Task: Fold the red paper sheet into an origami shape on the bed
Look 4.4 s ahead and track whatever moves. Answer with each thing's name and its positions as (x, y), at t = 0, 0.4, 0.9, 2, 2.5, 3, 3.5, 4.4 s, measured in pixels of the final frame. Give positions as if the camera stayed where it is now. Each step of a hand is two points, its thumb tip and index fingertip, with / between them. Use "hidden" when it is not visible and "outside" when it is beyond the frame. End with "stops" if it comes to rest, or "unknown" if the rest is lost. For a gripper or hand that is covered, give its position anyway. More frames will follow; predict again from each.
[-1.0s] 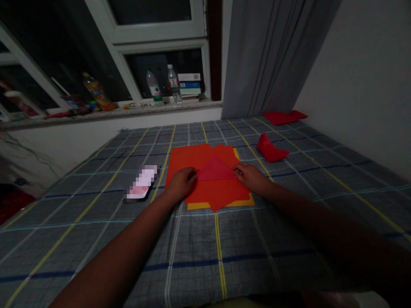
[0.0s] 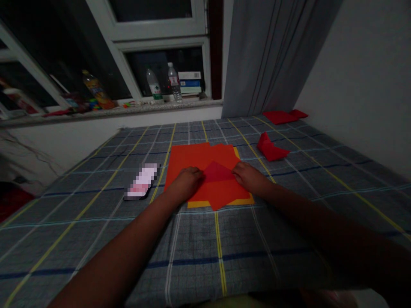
left hand: (201, 180)/(205, 179) (199, 183)/(203, 182) (199, 182)/(199, 187) (206, 184)/(208, 180) (207, 184)/(206, 179) (208, 185)/(208, 180) (215, 191)/(221, 181) (221, 201)/(226, 184)
right hand: (235, 176)/(231, 177) (238, 180)/(232, 181) (238, 180)/(235, 182) (236, 181)/(239, 181) (232, 184)/(232, 180) (232, 183)/(234, 184) (230, 180)/(225, 181) (232, 180)/(229, 181)

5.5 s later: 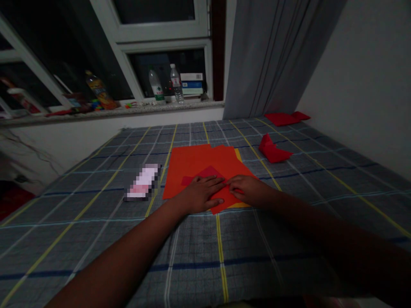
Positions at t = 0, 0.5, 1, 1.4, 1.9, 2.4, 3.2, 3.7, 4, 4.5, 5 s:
left hand: (222, 203)/(227, 185) (224, 200)/(229, 186) (223, 200)/(229, 186) (224, 200)/(229, 186) (223, 200)/(227, 185) (223, 200)/(228, 185) (223, 200)/(228, 185) (215, 186)/(217, 175) (198, 180)/(191, 176) (200, 183)/(191, 181) (197, 180)/(194, 180)
right hand: (232, 191)/(229, 194) (237, 195)/(231, 197) (235, 189)/(228, 189) (233, 190)/(226, 183) (232, 189)/(224, 182) (232, 188)/(224, 183) (233, 187)/(235, 191) (232, 190)/(226, 184) (234, 188)/(232, 186) stops

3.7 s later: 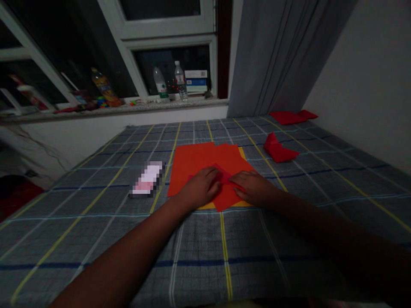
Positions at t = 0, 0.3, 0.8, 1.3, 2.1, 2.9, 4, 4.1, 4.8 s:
left hand: (219, 184)/(221, 173) (201, 178)/(195, 174) (204, 181)/(195, 179) (200, 178)/(198, 178) (200, 183)/(201, 185) (199, 182)/(197, 186) unknown
right hand: (235, 189)/(229, 183) (238, 187)/(236, 185) (237, 187)/(236, 184) (238, 186)/(234, 183) (240, 184)/(236, 183) (241, 186)/(240, 189) (243, 188)/(243, 192) (243, 187)/(243, 190) (235, 177)/(237, 163)

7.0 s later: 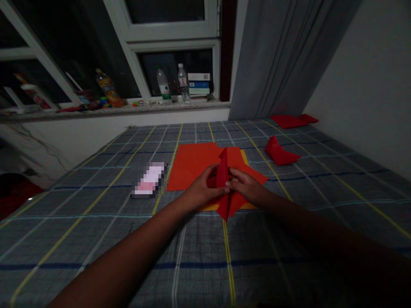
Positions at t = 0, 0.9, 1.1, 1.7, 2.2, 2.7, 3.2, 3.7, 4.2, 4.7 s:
red origami paper: (223, 180) (231, 182) (231, 185) (223, 188) (220, 183) (222, 175) (223, 170) (222, 179) (223, 183) (222, 183)
left hand: (230, 190)/(225, 167) (228, 192)/(224, 165) (222, 192)/(224, 165) (211, 180)/(216, 177) (209, 176)/(215, 169) (209, 177)/(215, 167) (217, 179)/(212, 172) (212, 174)/(209, 165) (218, 190)/(222, 179) (217, 186)/(219, 174)
right hand: (225, 184)/(216, 172) (232, 178)/(231, 173) (234, 176)/(232, 173) (232, 177)/(226, 177) (230, 176)/(227, 169) (237, 174)/(231, 167) (230, 178)/(236, 161) (230, 184)/(234, 161) (231, 190)/(224, 186) (233, 195)/(226, 190)

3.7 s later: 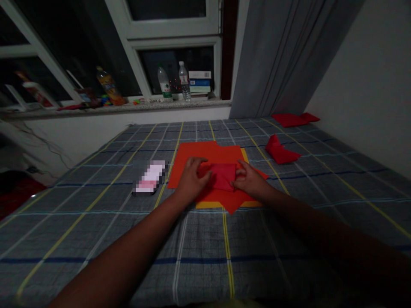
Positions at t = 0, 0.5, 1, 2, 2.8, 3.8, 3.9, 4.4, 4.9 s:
left hand: (212, 172)/(210, 162) (219, 188)/(222, 177) (217, 184)/(219, 172) (209, 184)/(215, 176) (221, 185)/(225, 177) (225, 198)/(224, 181) (222, 196)/(223, 182) (218, 192)/(223, 186) (215, 178)/(216, 179)
right hand: (230, 182)/(234, 159) (231, 187)/(225, 183) (233, 193)/(226, 188) (230, 182)/(227, 177) (230, 184)/(223, 174) (237, 181)/(234, 178) (238, 185)/(229, 177) (233, 189)/(228, 190) (230, 175)/(229, 178)

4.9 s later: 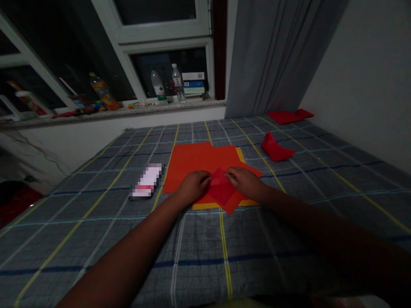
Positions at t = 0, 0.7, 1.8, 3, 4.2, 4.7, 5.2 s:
red origami paper: (220, 185) (222, 188) (223, 183) (225, 188) (228, 184) (225, 190) (225, 191)
left hand: (212, 179)/(213, 180) (218, 186)/(216, 178) (214, 176)/(213, 173) (217, 178)/(214, 174) (213, 179)/(209, 178) (218, 187)/(220, 181) (221, 185)/(221, 185)
right hand: (227, 175)/(226, 178) (224, 176)/(231, 178) (227, 177)/(232, 173) (229, 171)/(240, 180) (232, 167)/(242, 176) (226, 175)/(230, 181) (227, 175)/(234, 175)

